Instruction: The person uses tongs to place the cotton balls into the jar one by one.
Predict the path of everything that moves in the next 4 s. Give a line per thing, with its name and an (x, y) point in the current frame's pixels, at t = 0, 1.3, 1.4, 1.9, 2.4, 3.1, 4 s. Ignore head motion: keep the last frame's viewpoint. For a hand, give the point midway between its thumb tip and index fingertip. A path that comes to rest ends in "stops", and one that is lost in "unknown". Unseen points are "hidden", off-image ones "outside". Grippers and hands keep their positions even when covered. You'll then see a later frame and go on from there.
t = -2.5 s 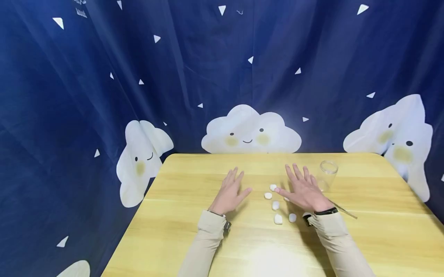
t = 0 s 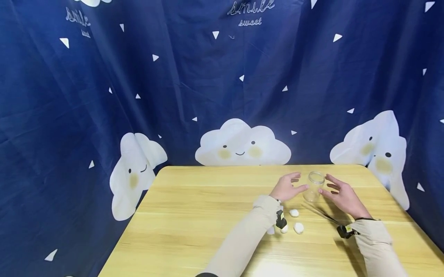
clear glass jar: (314, 187) (305, 186) (305, 185) (298, 184) (291, 183) (278, 181) (259, 180)
left hand: (305, 179) (306, 179) (305, 179) (299, 176) (291, 176) (278, 175) (257, 176)
right hand: (322, 183) (311, 182) (310, 181) (304, 179) (297, 179) (284, 177) (263, 179)

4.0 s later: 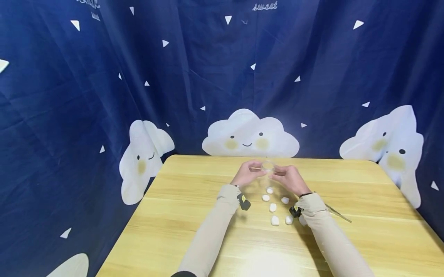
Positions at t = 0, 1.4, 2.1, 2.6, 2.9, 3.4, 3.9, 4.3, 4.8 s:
clear glass jar: (267, 173) (238, 183) (232, 183) stops
left hand: (265, 169) (234, 178) (227, 178) (227, 175) stops
right hand: (271, 171) (240, 180) (234, 180) (233, 179) (232, 179) (232, 179) (236, 179) (254, 175) (295, 175)

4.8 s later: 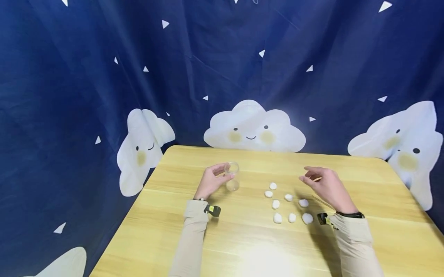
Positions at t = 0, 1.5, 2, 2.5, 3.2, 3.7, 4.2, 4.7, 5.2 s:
metal tongs: hidden (327, 203) (326, 193) (324, 182) (311, 178) (305, 179) (298, 181) (291, 185) (286, 189)
right hand: (302, 173) (331, 208) (331, 201) (325, 189) (313, 183) (306, 182) (298, 187) (291, 188) (285, 194)

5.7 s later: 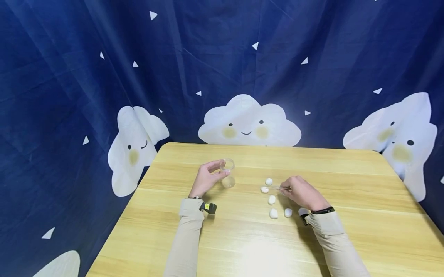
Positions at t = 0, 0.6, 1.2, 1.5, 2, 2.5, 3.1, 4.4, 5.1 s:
metal tongs: (279, 189) (279, 190) (279, 188) (280, 188) (281, 186) (280, 185) (276, 177) (258, 161) (246, 159)
white cotton ball: (264, 189) (265, 190) (265, 189) (265, 188) (265, 187) (265, 186) (261, 178) (243, 162) (232, 161)
right hand: (282, 195) (283, 197) (282, 195) (283, 194) (282, 191) (282, 190) (278, 181) (261, 166) (248, 163)

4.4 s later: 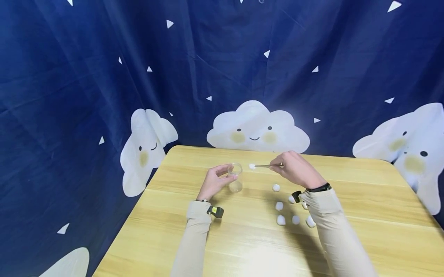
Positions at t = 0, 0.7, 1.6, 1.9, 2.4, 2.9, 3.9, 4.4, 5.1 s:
metal tongs: (267, 165) (255, 164) (246, 169) (245, 169) (244, 170) (244, 170) (257, 164) (270, 166) (282, 173)
white cotton ball: (252, 166) (240, 165) (232, 171) (231, 170) (231, 170) (233, 184) stops
right hand: (270, 171) (256, 168) (248, 174) (246, 174) (246, 174) (246, 175) (257, 170) (270, 172) (281, 178)

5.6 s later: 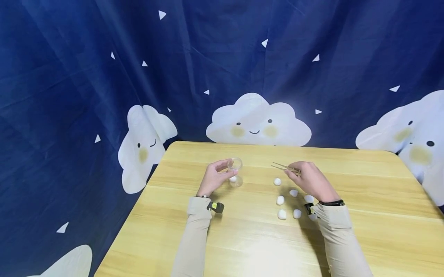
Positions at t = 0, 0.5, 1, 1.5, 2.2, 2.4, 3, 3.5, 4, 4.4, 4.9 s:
metal tongs: (285, 168) (288, 171) (290, 173) (291, 177) (290, 180) stops
right hand: (286, 173) (290, 178) (293, 181) (294, 183) (294, 188) (294, 188) (294, 189) (294, 190) (291, 190) stops

